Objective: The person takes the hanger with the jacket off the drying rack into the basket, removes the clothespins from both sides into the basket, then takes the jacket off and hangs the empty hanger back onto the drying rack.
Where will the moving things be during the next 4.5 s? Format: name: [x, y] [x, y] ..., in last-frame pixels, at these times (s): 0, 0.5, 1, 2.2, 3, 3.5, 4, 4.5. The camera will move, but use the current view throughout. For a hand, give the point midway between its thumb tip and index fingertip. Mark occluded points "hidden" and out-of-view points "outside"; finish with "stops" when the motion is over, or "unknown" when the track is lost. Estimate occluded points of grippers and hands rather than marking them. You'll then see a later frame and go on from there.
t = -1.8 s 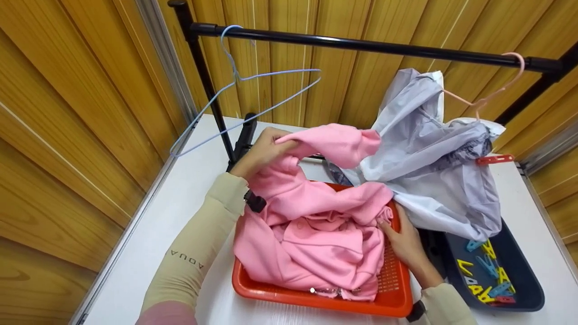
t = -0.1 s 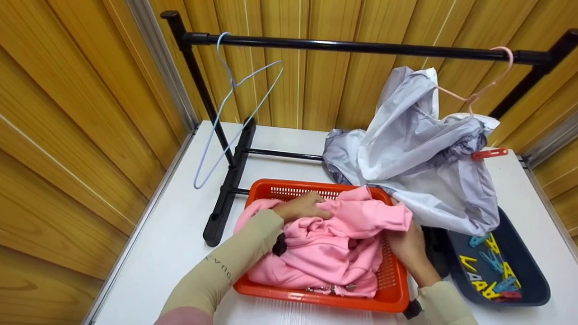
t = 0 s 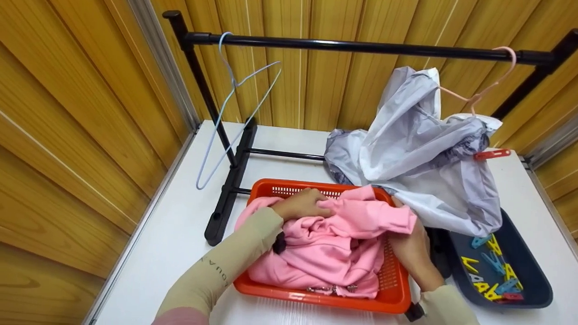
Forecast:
pink hoodie: [322, 244] [317, 242] [313, 243] [326, 241] [326, 244] [336, 261] stops
left hand: [333, 216] [301, 198] [278, 229] [311, 228] [313, 217] [372, 211] [413, 194] [427, 185]
right hand: [396, 215] [387, 217] [358, 247] [354, 252] [365, 241] [435, 198] [501, 199] [482, 204]

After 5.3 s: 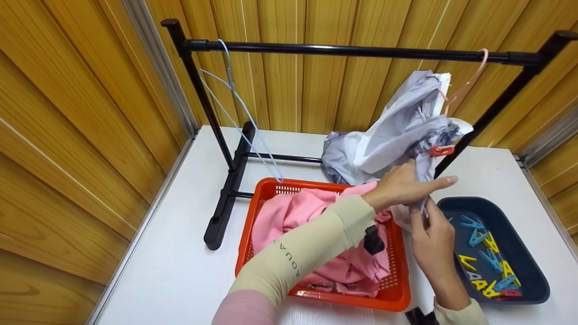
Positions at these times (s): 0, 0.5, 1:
pink hanger: [449, 101] [428, 91] hidden
red clothespin: [442, 151] [408, 150] hidden
left hand: [442, 182] [423, 166] unknown
right hand: [418, 205] [399, 204] unknown

